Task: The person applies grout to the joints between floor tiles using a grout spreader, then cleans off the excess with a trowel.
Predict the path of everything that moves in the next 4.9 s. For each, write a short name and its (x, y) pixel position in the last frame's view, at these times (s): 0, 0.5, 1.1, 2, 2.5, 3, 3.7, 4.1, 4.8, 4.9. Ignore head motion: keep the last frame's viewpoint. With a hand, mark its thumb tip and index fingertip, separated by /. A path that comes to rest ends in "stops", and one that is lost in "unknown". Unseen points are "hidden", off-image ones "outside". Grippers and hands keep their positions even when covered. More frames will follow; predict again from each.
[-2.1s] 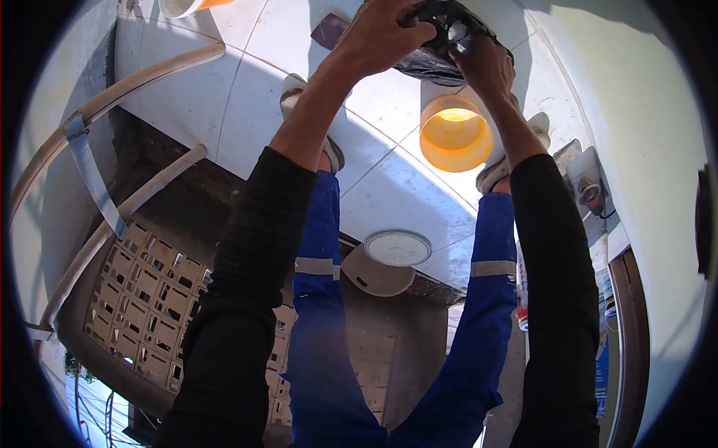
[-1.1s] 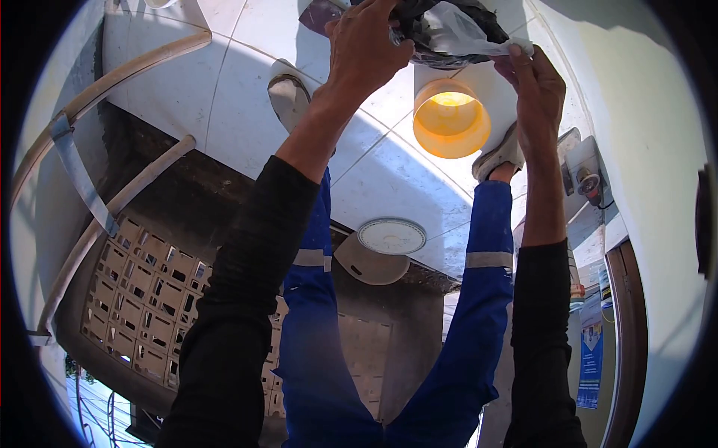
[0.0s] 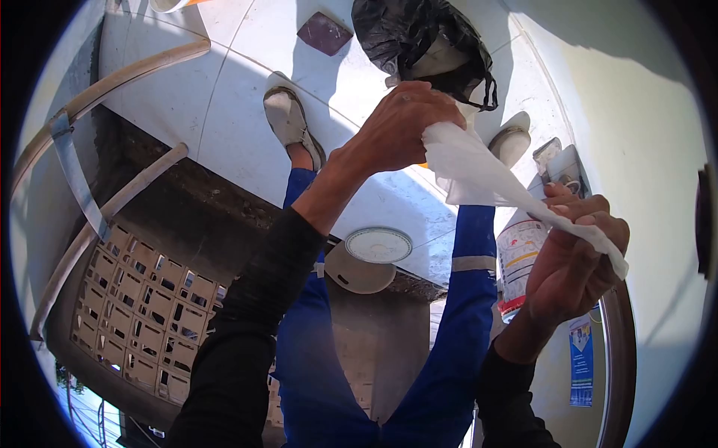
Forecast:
clear plastic bag of white grout powder: (477, 168) (437, 198) (426, 201) (416, 208) (418, 201) (421, 204) (424, 204) (422, 210) (434, 213) (436, 213)
left hand: (447, 146)/(461, 124) (429, 221)/(427, 217) (420, 215)/(422, 220) (417, 219)/(423, 220) (423, 225)/(420, 214) (428, 236)/(424, 219) (431, 224)/(430, 219) (429, 230)/(428, 224) (441, 231)/(440, 224) (445, 232)/(444, 224)
right hand: (592, 236)/(578, 209) (515, 152)/(504, 154) (481, 156)/(474, 154) (445, 162)/(446, 163) (446, 154)/(446, 154) (444, 155)/(445, 153) (440, 156)/(442, 153) (438, 165)/(441, 163) (450, 165)/(453, 163) (451, 169)/(453, 167)

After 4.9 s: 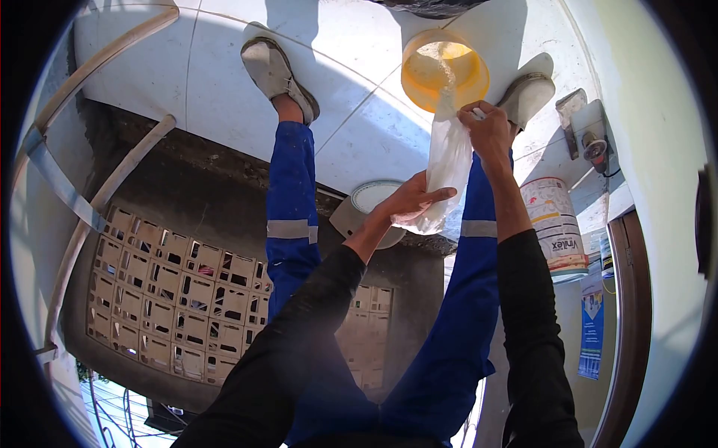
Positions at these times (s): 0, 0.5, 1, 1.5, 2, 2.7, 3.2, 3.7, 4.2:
clear plastic bag of white grout powder: (445, 166) (444, 165) (455, 172) (447, 165) (455, 162) (443, 158) (434, 155) (436, 175) (412, 147)
left hand: (457, 190)/(456, 179) (457, 190)/(456, 184) (468, 201)/(464, 193) (461, 193)/(457, 186) (461, 187)/(459, 180) (442, 183)/(445, 185) (435, 172)/(440, 140) (413, 217)/(425, 195) (416, 244)/(429, 229)
right hand: (463, 114)/(465, 112) (460, 103)/(463, 101) (472, 114)/(474, 112) (466, 103)/(468, 100) (479, 98)/(481, 98) (462, 108)/(466, 108) (446, 183)/(449, 179) (444, 240)/(442, 236) (436, 238)/(424, 215)

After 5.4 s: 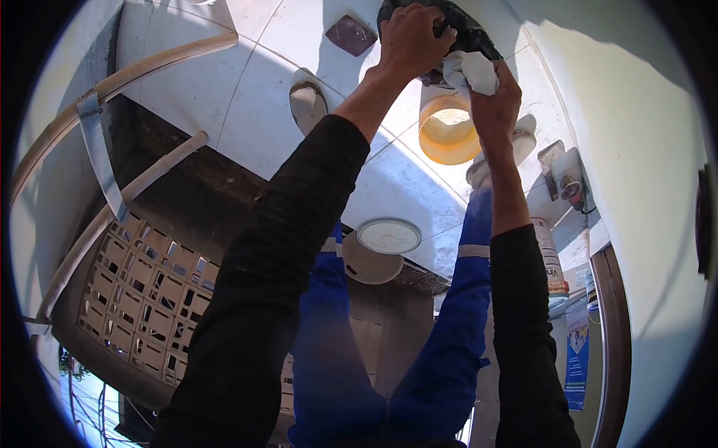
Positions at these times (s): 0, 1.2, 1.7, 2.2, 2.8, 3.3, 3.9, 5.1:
black plastic bag: (449, 36) (453, 49) (465, 62) (447, 51) (458, 69) (458, 72) (453, 67) (449, 71)
left hand: (451, 31)/(436, 13) (459, 59)/(452, 50) (468, 43)/(465, 36) (521, 83)/(530, 77) (493, 68)/(491, 66) (490, 68)/(482, 61) (482, 45)/(474, 46) (490, 64)/(486, 64)
right hand: (469, 76)/(478, 68) (499, 74)/(511, 83) (516, 107)/(513, 109) (483, 95)/(493, 78) (504, 74)/(493, 67) (488, 85)/(490, 77) (483, 91)/(483, 82) (477, 62)/(477, 60)

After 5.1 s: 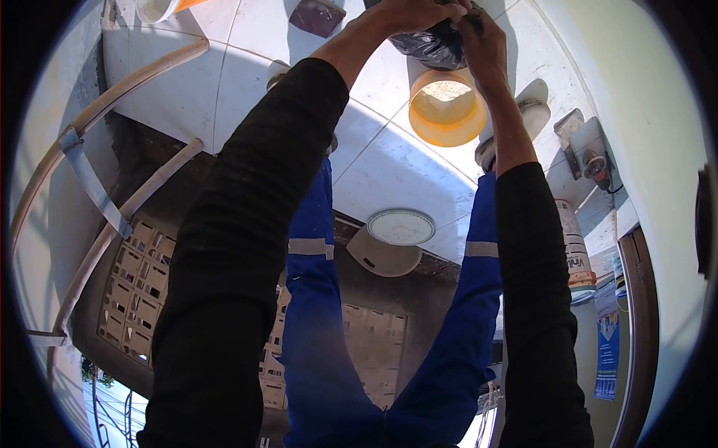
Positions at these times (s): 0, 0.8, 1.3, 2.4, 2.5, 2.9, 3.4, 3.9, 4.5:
black plastic bag: (431, 36) (436, 37) (439, 41) (432, 18) stops
yellow plastic tub: (447, 108) (447, 108) (447, 108) (442, 121) (441, 137) (470, 394) outside outside (514, 443)
left hand: (467, 12)/(463, 14) (459, 22)/(445, 33) (443, 24)/(445, 21) (329, 225)/(321, 199) (313, 260)/(302, 234) (208, 305)/(200, 282) unknown
right hand: (453, 15)/(455, 14) (459, 26)/(468, 30) (469, 31)/(477, 37) (476, 140)/(480, 132) (476, 159)/(480, 150) (468, 430)/(502, 386) outside outside outside/(504, 445)

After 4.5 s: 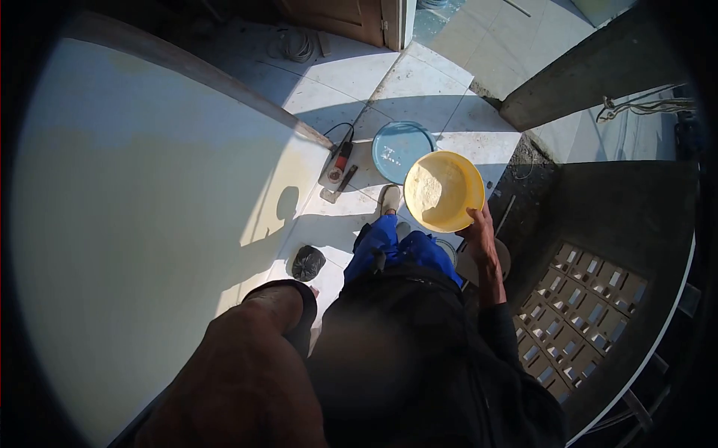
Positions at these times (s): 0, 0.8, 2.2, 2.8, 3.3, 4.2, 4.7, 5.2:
yellow plastic tub: (444, 192) (550, 79) outside outside (159, 21) (140, 12) (127, 24) (119, 15)
left hand: outside (446, 138)/(437, 140) (256, 12)/(253, 16) (279, 46)/(281, 48) (206, 71)/(207, 71) (152, 48)/(155, 50) (123, 54)/(126, 55) (117, 21)/(120, 21)
right hand: (471, 209)/(468, 197) (567, 93)/(562, 91) outside outside (163, 11)/(168, 13) (146, 6)/(152, 5) (132, 20)/(138, 18) (125, 12)/(130, 11)

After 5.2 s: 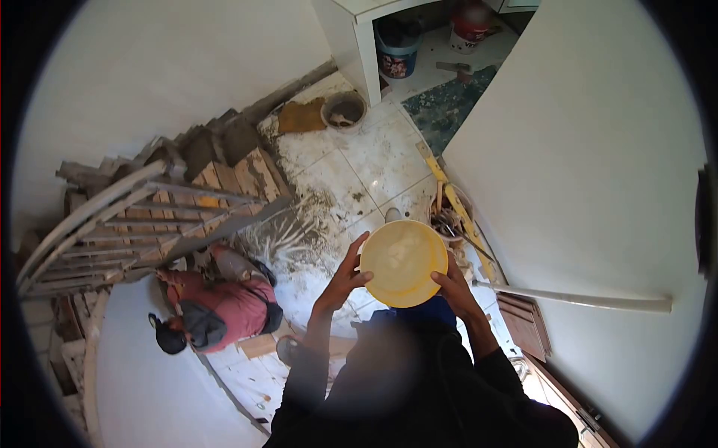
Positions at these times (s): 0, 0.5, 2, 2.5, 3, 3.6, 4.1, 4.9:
yellow plastic tub: (404, 263) (359, 83) (502, 75) (492, 90) stops
long flat trowel: (453, 68) (453, 68) (453, 68) (459, 70) (455, 65) (458, 64) (459, 80) (474, 66)
clear water bottle with blue cap: hidden hidden (420, 28) (420, 28) (420, 28) (420, 28) (421, 30) (432, 49)
left hand: (374, 273)/(364, 234) (338, 81)/(335, 79) (477, 55)/(472, 56) (466, 66)/(463, 64) (464, 64)/(463, 60) (465, 59)/(468, 59) (427, 26)/(433, 26) (441, 46)/(434, 45)
right hand: (432, 273)/(434, 247) (410, 55)/(406, 63) (504, 76)/(506, 84) (491, 91)/(492, 96) (472, 76)/(474, 75) (469, 64)/(471, 62) (469, 77)/(472, 77) (483, 61)/(487, 65)

